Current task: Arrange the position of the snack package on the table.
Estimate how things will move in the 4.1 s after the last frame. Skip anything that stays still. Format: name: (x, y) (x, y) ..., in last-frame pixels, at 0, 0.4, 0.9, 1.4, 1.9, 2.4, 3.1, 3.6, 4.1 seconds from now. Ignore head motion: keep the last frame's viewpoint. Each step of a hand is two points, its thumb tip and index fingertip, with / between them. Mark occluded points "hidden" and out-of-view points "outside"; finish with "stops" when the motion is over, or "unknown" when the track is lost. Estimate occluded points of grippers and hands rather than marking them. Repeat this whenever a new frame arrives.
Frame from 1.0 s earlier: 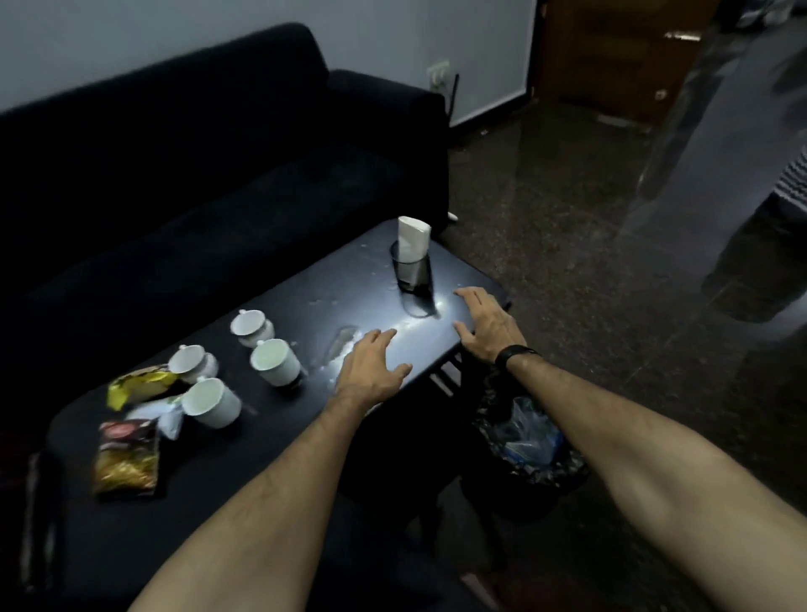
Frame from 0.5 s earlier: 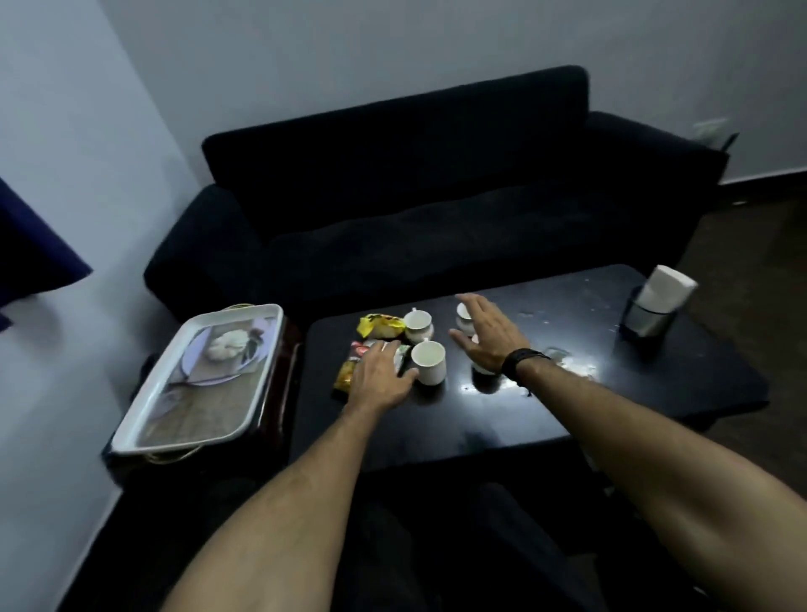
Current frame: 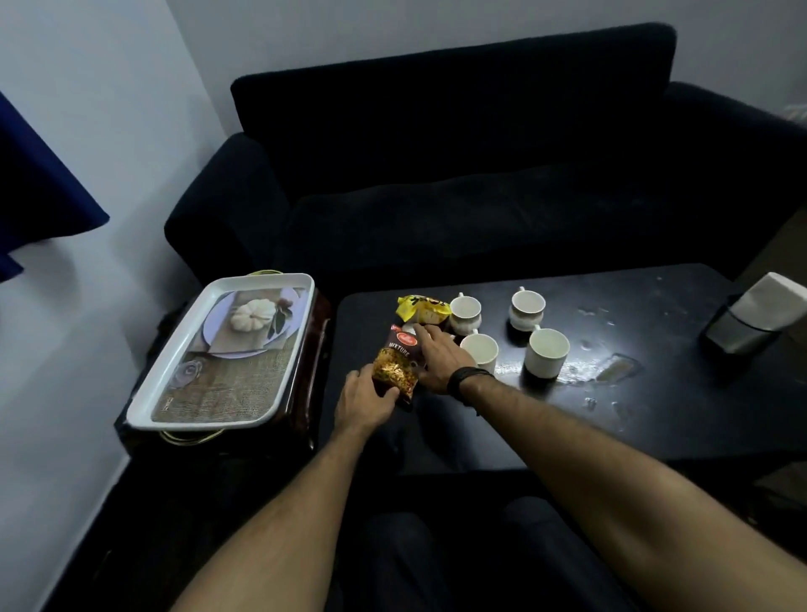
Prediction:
red and orange snack packet: (398, 361) (382, 386) (373, 378) (362, 373) (368, 380) (370, 379) (372, 373) stops
green snack packet with white back: (433, 344) (433, 344) (417, 339) (400, 343) (408, 358) (411, 363) (411, 363) (411, 363) (423, 359)
yellow snack packet: (422, 309) (422, 309) (422, 309) (422, 309) (422, 309) (423, 311) (404, 315) (392, 311) (394, 311)
left hand: (397, 387)/(373, 367) (384, 364)/(361, 365) (373, 400)/(363, 351) (384, 376)/(362, 357) (376, 395)/(366, 357) (379, 378)/(356, 355) (381, 374)/(361, 351) (383, 378)/(367, 352) (379, 380)/(367, 355)
right hand: (412, 369)/(415, 326) (402, 413)/(394, 402) (417, 377)/(421, 336) (407, 346)/(409, 344) (403, 374)/(400, 343) (410, 333)/(412, 296) (386, 319)/(396, 298) (384, 314)/(391, 291) (405, 356)/(416, 332)

